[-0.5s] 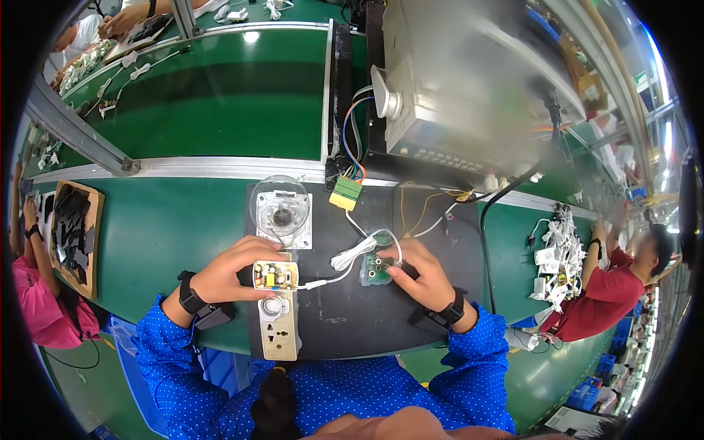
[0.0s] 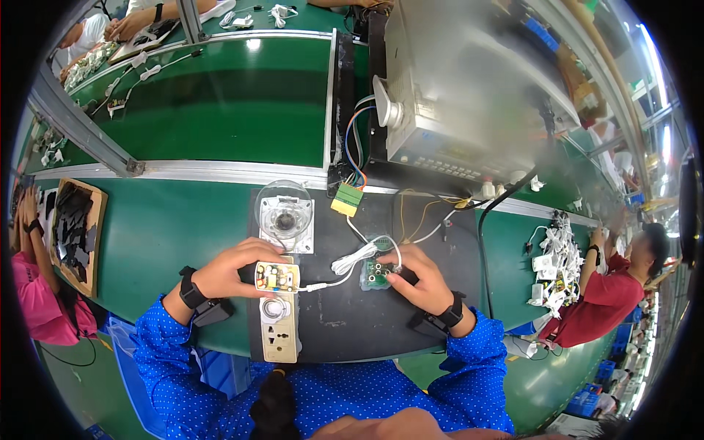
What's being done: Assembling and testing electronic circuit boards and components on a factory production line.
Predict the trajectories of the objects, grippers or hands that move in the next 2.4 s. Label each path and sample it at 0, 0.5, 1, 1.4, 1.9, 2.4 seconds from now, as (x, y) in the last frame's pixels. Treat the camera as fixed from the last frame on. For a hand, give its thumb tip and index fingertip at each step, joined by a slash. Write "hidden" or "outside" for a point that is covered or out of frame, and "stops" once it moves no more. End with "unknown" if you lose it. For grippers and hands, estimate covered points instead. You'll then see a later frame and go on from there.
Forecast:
open white power adapter with cable: (277, 277) (285, 271) (289, 288) (328, 285) (418, 254) (624, 270)
left hand: (272, 299)/(283, 264) (277, 290)/(289, 256) (290, 314)/(289, 264) (306, 319)/(317, 274) (300, 320)/(309, 273) (281, 270)/(273, 236)
right hand: (390, 278)/(383, 260) (404, 260)/(404, 239) (345, 331)/(326, 311) (334, 297)/(323, 267) (434, 265)/(415, 243) (614, 287)/(622, 263)

